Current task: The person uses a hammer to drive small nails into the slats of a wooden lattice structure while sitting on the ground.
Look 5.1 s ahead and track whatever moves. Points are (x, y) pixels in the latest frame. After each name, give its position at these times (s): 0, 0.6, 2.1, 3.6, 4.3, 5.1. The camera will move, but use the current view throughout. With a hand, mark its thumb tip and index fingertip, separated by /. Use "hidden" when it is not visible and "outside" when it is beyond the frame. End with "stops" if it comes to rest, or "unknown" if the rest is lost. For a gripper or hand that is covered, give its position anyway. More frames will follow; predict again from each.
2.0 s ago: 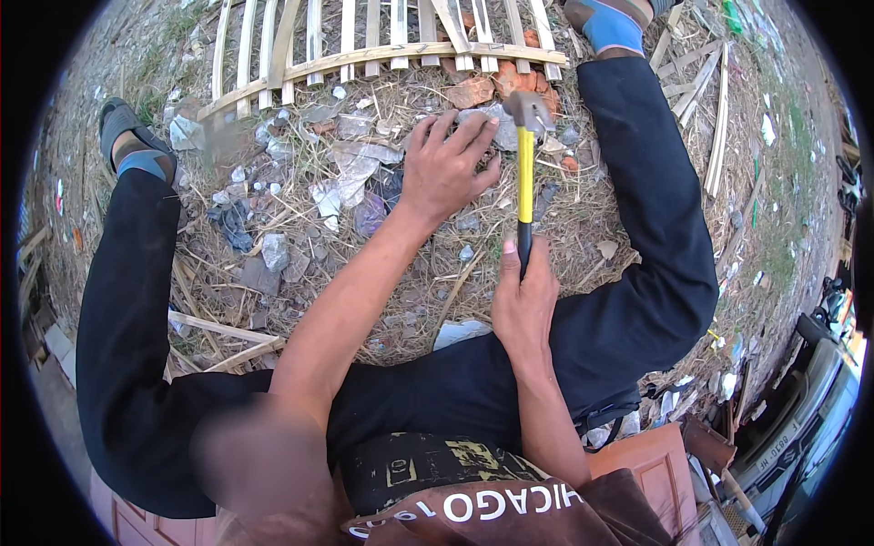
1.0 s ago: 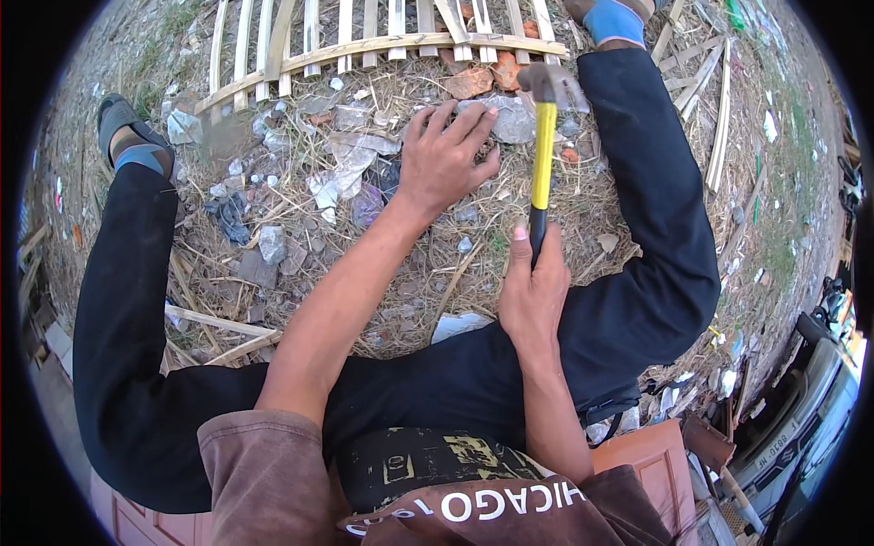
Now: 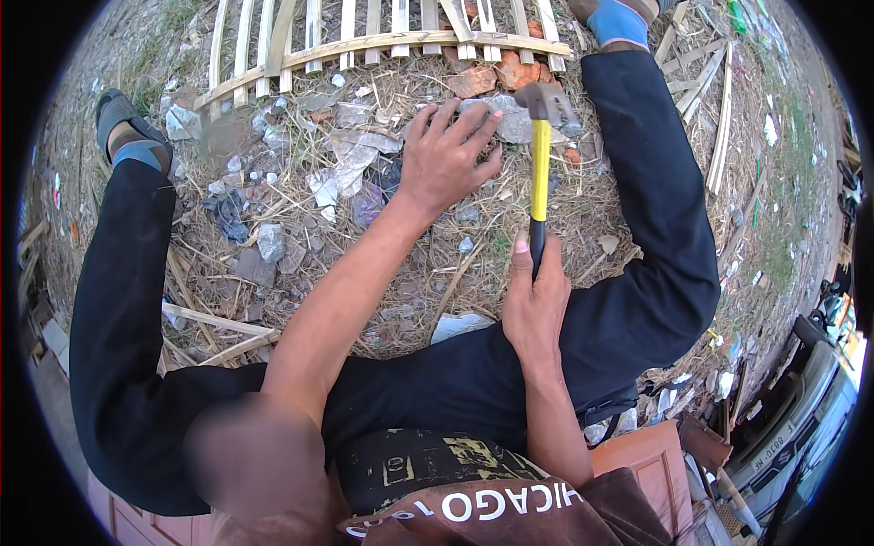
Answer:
claw hammer with yellow and black handle: (541, 169) (532, 165) (511, 54) (529, 52) (530, 170) (551, 123)
left hand: (492, 149)/(495, 117) (493, 150)/(494, 116) (482, 137)/(490, 114) (489, 103)/(476, 78) (489, 104)/(487, 80) (488, 101)/(481, 74)
right hand: (519, 239)/(526, 250) (510, 229)/(518, 243) (512, 119)/(520, 117) (516, 105)/(532, 120) (512, 234)/(523, 245) (517, 188)/(523, 185)

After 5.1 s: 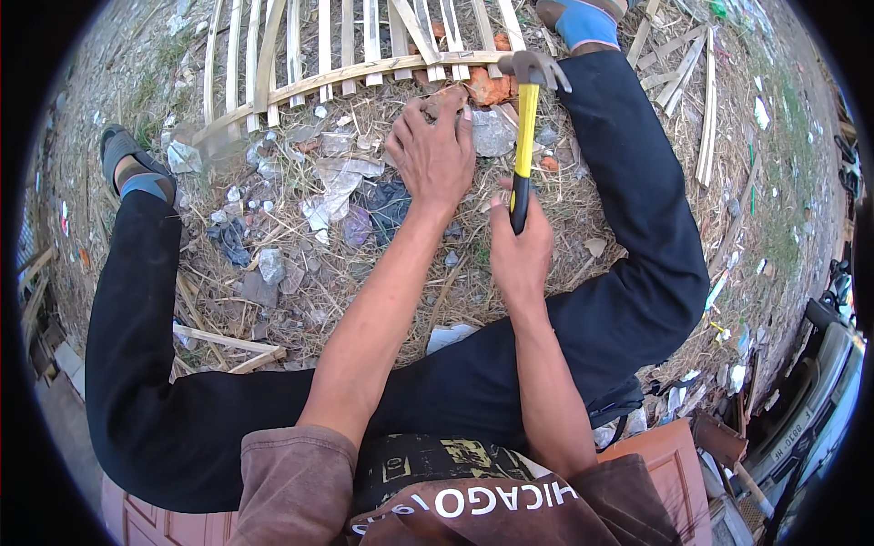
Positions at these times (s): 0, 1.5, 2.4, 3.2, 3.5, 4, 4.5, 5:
claw hammer with yellow and black handle: (526, 134) (499, 103) (509, 180) (507, 173) (522, 176) (516, 170) (510, 174) (508, 174)
flat grey stone: (485, 134) (474, 137) stops
left hand: (465, 118)/(457, 92) (470, 160)/(472, 122) (475, 158)/(471, 121) stops
right hand: (497, 201)/(504, 197) (491, 170)/(507, 139) (500, 249)/(512, 235) (495, 243)/(508, 229) (503, 243)/(515, 235) (498, 241)/(512, 225) stops

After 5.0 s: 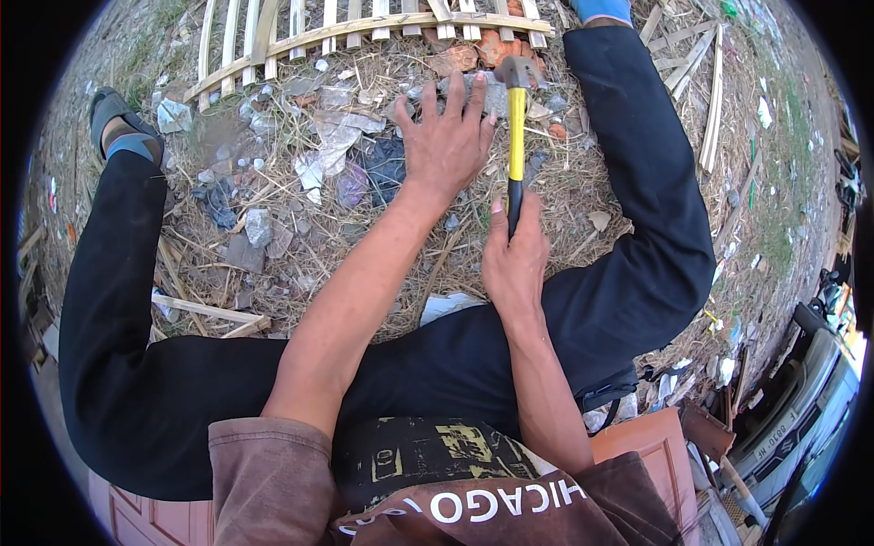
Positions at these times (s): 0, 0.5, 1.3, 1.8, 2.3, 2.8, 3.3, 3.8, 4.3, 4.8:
claw hammer with yellow and black handle: (516, 136) (520, 131) (536, 128) (513, 135) (518, 134) (514, 137) (531, 135) (517, 132) (510, 138) (534, 123)

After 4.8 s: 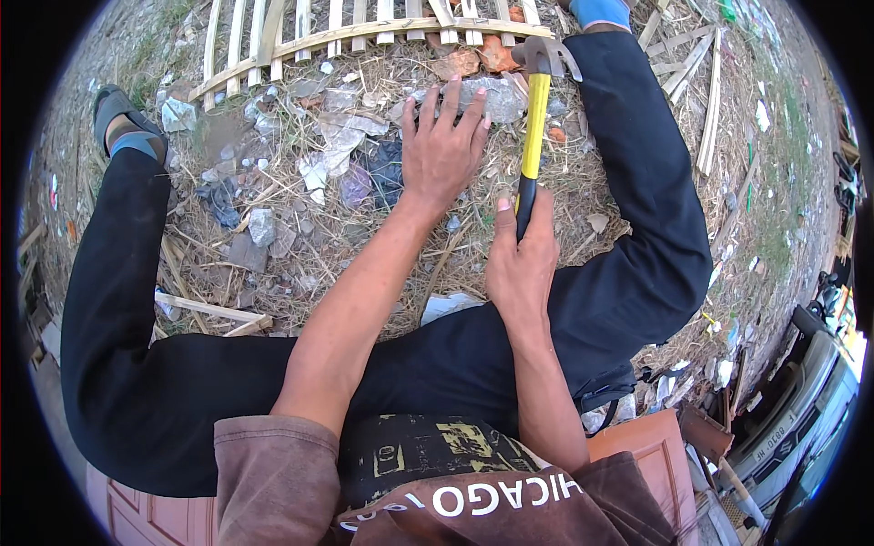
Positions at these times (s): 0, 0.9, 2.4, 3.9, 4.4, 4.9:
claw hammer with yellow and black handle: (535, 127) (535, 135) (522, 156) (532, 150) (517, 153) (524, 147)
right hand: (504, 204)/(519, 194) (508, 197)/(518, 193) (497, 225)/(513, 211) (511, 219)/(525, 213) (504, 223)/(519, 210) (508, 217)/(521, 207)

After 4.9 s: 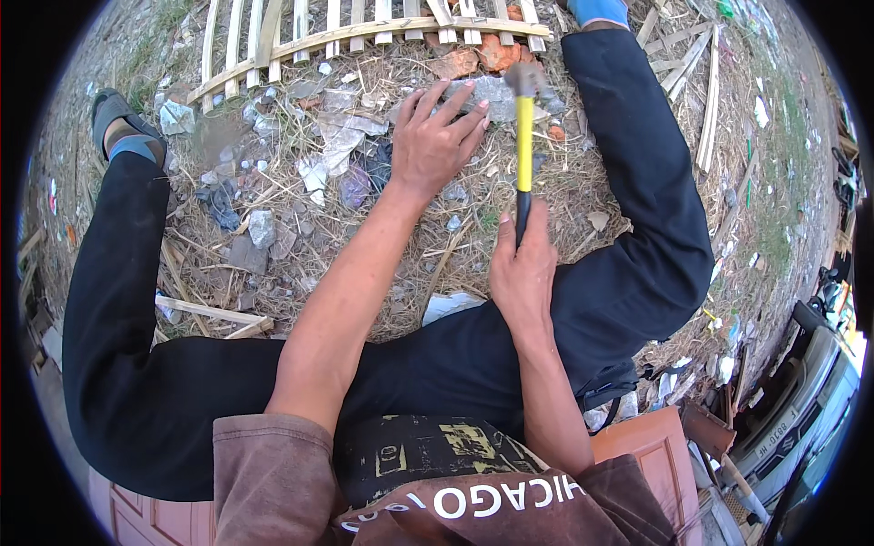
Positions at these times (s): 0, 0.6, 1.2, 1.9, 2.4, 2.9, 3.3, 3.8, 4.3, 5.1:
claw hammer with yellow and black handle: (524, 146) (543, 130) (533, 142) (540, 148) (526, 150) (521, 151) (519, 151) (534, 141) (543, 151) (525, 148)

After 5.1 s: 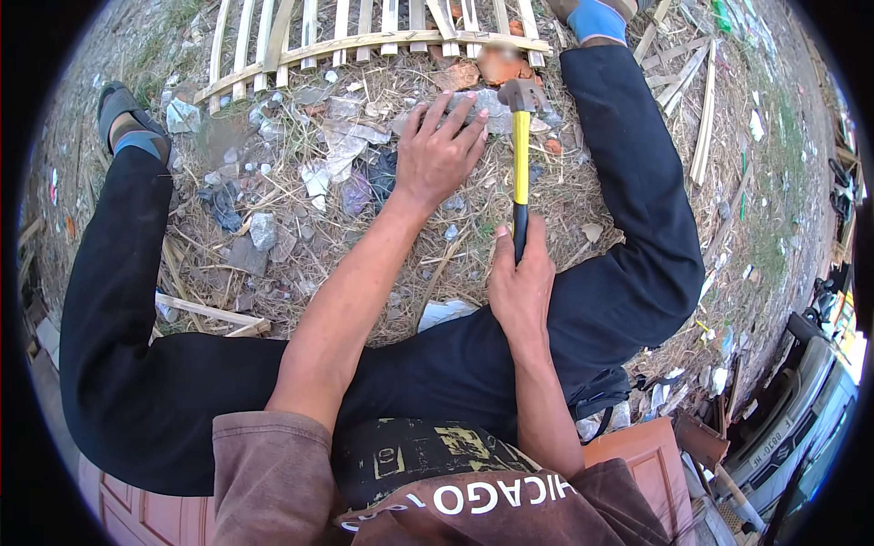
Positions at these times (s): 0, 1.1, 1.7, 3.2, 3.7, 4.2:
claw hammer with yellow and black handle: (520, 160) (512, 68) (493, 60) (459, 67) (461, 147) (449, 149)
flat grey stone: (474, 112) (484, 114) (472, 106) (399, 114) stops
left hand: (479, 134)/(482, 114) (466, 136)/(484, 108) (452, 130)/(470, 99) (399, 105)/(394, 84) (396, 100)/(399, 87) (395, 106)/(397, 90)
right hand: (503, 229)/(516, 218) (488, 137)/(517, 110) (480, 135)/(504, 102) (436, 142)/(455, 120) (451, 213)/(462, 206) (444, 217)/(455, 211)

